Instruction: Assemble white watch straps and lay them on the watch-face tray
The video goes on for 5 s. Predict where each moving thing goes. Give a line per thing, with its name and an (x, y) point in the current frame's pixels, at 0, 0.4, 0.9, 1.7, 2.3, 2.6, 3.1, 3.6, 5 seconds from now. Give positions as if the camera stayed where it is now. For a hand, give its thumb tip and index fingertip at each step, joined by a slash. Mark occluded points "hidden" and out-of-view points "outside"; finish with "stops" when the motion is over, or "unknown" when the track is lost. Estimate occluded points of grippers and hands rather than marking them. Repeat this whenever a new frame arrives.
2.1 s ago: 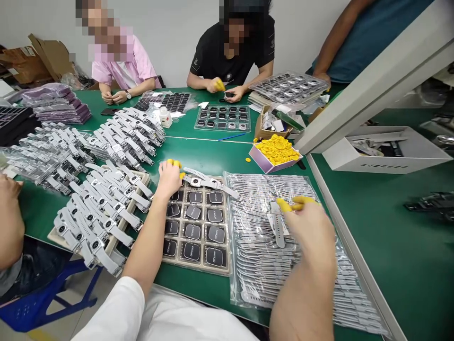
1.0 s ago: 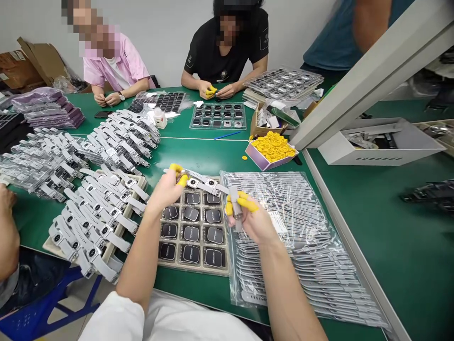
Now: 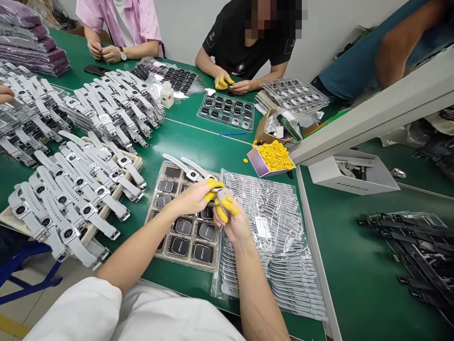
square smartwatch body: (215, 192) (216, 194) (218, 191) (219, 193) (218, 192) (211, 186) (202, 180) (211, 195) (218, 199)
white perforated watch strap: (223, 204) (226, 205) (229, 202) (232, 206) (230, 205) (233, 214) (212, 206) (212, 218) (213, 223)
left hand: (212, 193)/(227, 188) (210, 194)/(226, 189) (210, 193)/(226, 188) (214, 198)/(224, 194) (212, 195)/(222, 192) (219, 191)/(217, 185) (207, 179)/(208, 173) (205, 196)/(226, 191) (213, 202)/(223, 196)

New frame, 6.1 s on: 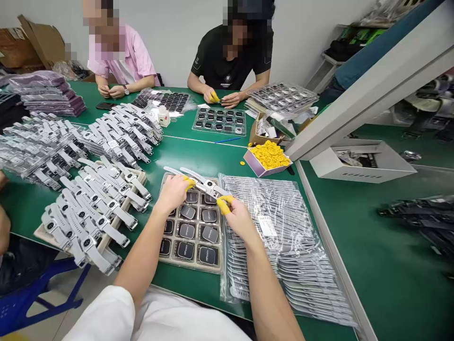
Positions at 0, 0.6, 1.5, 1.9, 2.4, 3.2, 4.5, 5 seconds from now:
square smartwatch body: (192, 183) (169, 177) (168, 164) stops
white buckle watch strap: (212, 193) (185, 181) (182, 165) stops
clear plastic bag of white straps: (278, 243) (278, 243) (278, 243) (278, 243) (275, 238) (304, 263) (314, 263) (311, 257)
left hand: (184, 187)/(195, 185) (158, 172)/(163, 171) (217, 267)/(228, 243) (215, 247)/(226, 227) (241, 208)/(232, 197) (259, 217)/(257, 212) (255, 227)/(255, 230) (274, 229)/(268, 232)
right hand: (218, 200)/(215, 203) (216, 204)/(211, 202) (260, 184)/(253, 187) (260, 185)/(254, 187) (245, 198)/(245, 189) (264, 241)/(259, 233) (268, 247)/(262, 248) unknown

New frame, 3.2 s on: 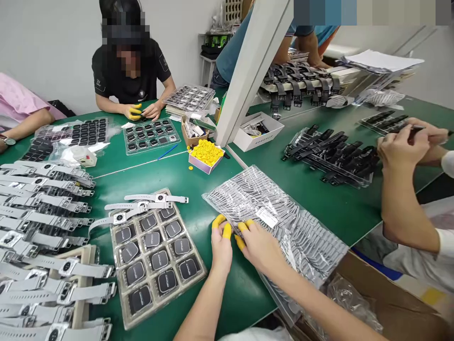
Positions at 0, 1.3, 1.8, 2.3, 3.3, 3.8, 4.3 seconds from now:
clear plastic bag of white straps: (275, 232) (279, 227) (276, 225) (276, 225) (281, 209) (275, 216) (272, 217)
left hand: (231, 222)/(226, 216) (232, 232)/(234, 234) (246, 226)/(243, 230) (239, 221)/(238, 229) (257, 239)/(256, 225) (252, 237)/(255, 223) (247, 234)/(253, 223)
right hand: (245, 238)/(237, 234) (250, 241)/(247, 246) unknown

